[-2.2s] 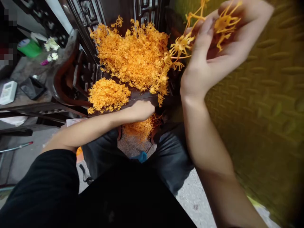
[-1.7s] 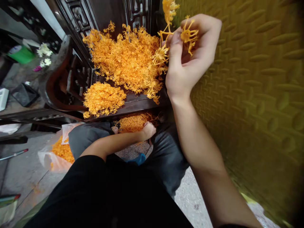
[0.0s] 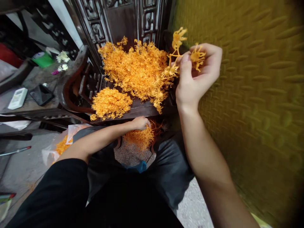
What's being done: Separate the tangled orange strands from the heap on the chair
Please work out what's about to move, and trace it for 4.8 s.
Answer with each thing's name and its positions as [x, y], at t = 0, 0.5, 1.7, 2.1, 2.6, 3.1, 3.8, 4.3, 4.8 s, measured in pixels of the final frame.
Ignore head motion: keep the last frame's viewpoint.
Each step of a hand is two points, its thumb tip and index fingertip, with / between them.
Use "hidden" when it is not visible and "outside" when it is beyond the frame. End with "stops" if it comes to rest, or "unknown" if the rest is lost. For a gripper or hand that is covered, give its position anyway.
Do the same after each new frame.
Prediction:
orange plastic flower sprig: [171, 68] [170, 73] [135, 96] [133, 98] [137, 99] [134, 95] [133, 110] [133, 108] [127, 106]
handful of orange flower heads: hidden hidden hidden hidden hidden hidden [147, 90] [136, 97] [175, 53]
left hand: [144, 128]/[150, 128] [145, 124]/[148, 124] [138, 89]/[137, 84] [135, 91]/[140, 90] [141, 90]/[137, 89] [136, 90]/[135, 88] [138, 103]/[135, 104] [137, 102]/[140, 105] [131, 87]/[131, 91]
right hand: [189, 55]/[192, 52] [185, 57]/[190, 51] [135, 86]/[138, 75] [133, 91]/[136, 86] [139, 85]/[143, 88] [141, 87]/[147, 84] [144, 90]/[148, 79] [135, 102]/[135, 101] [167, 61]/[182, 43]

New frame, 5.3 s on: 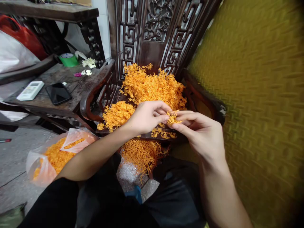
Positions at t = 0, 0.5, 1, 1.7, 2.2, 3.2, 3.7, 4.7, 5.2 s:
orange plastic flower sprig: [163, 127] [160, 133] [162, 121] [162, 120] [167, 120] [166, 119] [173, 124] [178, 111] [175, 110]
handful of orange flower heads: [175, 119] [214, 108] [183, 127] [180, 125] [176, 122] [176, 124] hidden hidden [202, 117]
left hand: [169, 118]/[171, 114] [165, 120]/[167, 117] [171, 102]/[162, 101] [174, 107]/[162, 101] [179, 113]/[170, 105] [171, 103]/[168, 97] [187, 119]/[168, 111] [170, 109]/[168, 98] [170, 109]/[166, 99]
right hand: [172, 125]/[176, 120] [203, 109]/[216, 105] [181, 131]/[191, 122] [183, 126]/[178, 122] [175, 122]/[177, 122] [171, 125]/[179, 126] [172, 127]/[175, 133] [172, 125]/[173, 131] [204, 114]/[204, 114]

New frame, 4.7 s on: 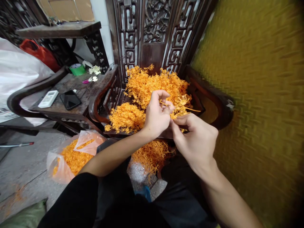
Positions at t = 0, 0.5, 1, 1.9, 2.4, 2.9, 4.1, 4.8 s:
orange plastic flower sprig: [178, 108] [176, 107] [181, 117] [165, 117] [172, 125] [177, 120] [162, 126] [165, 119]
handful of orange flower heads: hidden [203, 112] hidden hidden hidden hidden [258, 99] [196, 115]
left hand: [171, 107]/[168, 97] [170, 107]/[165, 97] [173, 120]/[169, 111] [167, 96]/[159, 94] [174, 113]/[165, 87] [165, 106]/[167, 107] [168, 112]/[165, 109] [167, 106]/[163, 104]
right hand: [172, 122]/[174, 127] [204, 109]/[204, 109] [241, 90]/[217, 106] [171, 114]/[168, 111] [173, 111]/[173, 117] [170, 116]/[171, 121] [259, 95]/[239, 108] [185, 107]/[182, 110]

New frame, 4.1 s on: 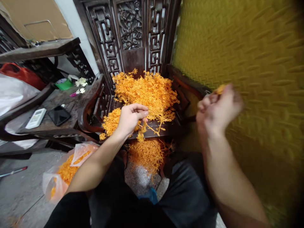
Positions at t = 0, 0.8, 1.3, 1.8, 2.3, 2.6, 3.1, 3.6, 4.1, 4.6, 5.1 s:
orange plastic flower sprig: [148, 127] [150, 119] [154, 122] [156, 121] [157, 115] [154, 125] [156, 125] [153, 124] [157, 121] [151, 124] [162, 144]
handful of orange flower heads: [220, 90] [175, 112] hidden hidden hidden [183, 107] [177, 112] [175, 116] [186, 108] [196, 105] [188, 100]
left hand: [151, 113]/[148, 111] [150, 108]/[146, 106] [154, 112]/[150, 109] [155, 112]/[153, 111] [149, 113]/[149, 112] [153, 117]/[149, 113] [153, 118]/[150, 116] [152, 112]/[155, 110] [145, 111]/[149, 112] [143, 112]/[152, 117] [159, 134]/[166, 143]
right hand: [220, 86]/[209, 99] [164, 106]/[164, 109] [185, 95]/[181, 98] [162, 111]/[161, 117] [185, 94]/[188, 105] [183, 95]/[187, 102] [167, 105]/[169, 111] [168, 106]/[161, 107] [177, 100]/[176, 102] [184, 95]/[185, 103] [185, 91]/[185, 102]

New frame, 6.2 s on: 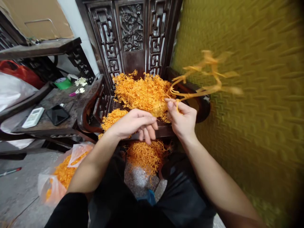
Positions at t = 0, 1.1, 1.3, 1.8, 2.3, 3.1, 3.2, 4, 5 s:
orange plastic flower sprig: [202, 79] [150, 108] [147, 109] [154, 106] [152, 115] [142, 107] [133, 109] [138, 109] [139, 109]
handful of orange flower heads: hidden hidden hidden hidden [180, 113] [185, 105] [197, 102] [163, 114] [164, 120]
left hand: [159, 118]/[156, 128] [162, 111]/[155, 113] [152, 102]/[146, 106] [154, 110]/[150, 114] [142, 124]/[141, 128] [132, 121]/[130, 123] [131, 118]/[129, 122] [133, 113]/[135, 116] [141, 115]/[142, 116]
right hand: [168, 103]/[161, 103] [154, 115]/[155, 117] [149, 120]/[156, 127] [171, 102]/[165, 104] [178, 96]/[176, 106] [172, 98]/[174, 107] [182, 93]/[179, 100] [153, 111]/[157, 120] [148, 119]/[148, 106]

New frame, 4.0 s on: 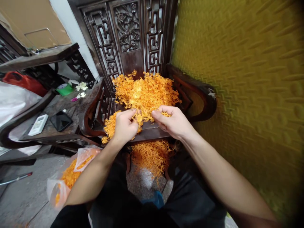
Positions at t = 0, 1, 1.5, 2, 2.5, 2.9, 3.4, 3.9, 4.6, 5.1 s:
orange plastic flower sprig: [139, 111] [140, 111] [131, 106] [147, 111] [128, 105] [143, 121] [150, 115] [145, 114] [137, 120] [143, 122]
handful of orange flower heads: [165, 115] [166, 121] [163, 141] [163, 121] [165, 142] [170, 119] [165, 123] [171, 122] [169, 133] [167, 122]
left hand: [134, 116]/[136, 118] [142, 116]/[144, 118] [139, 107]/[140, 111] [142, 118]/[148, 114] [132, 106]/[135, 109] [150, 125]/[154, 114] [152, 124]/[156, 120] unknown
right hand: [154, 112]/[160, 121] [150, 122]/[148, 108] [151, 138]/[151, 144] [150, 120]/[149, 114] [147, 136]/[150, 143] [155, 118]/[153, 109] [151, 123]/[149, 117] [154, 124]/[152, 116] [153, 137]/[157, 138] [156, 125]/[153, 119]

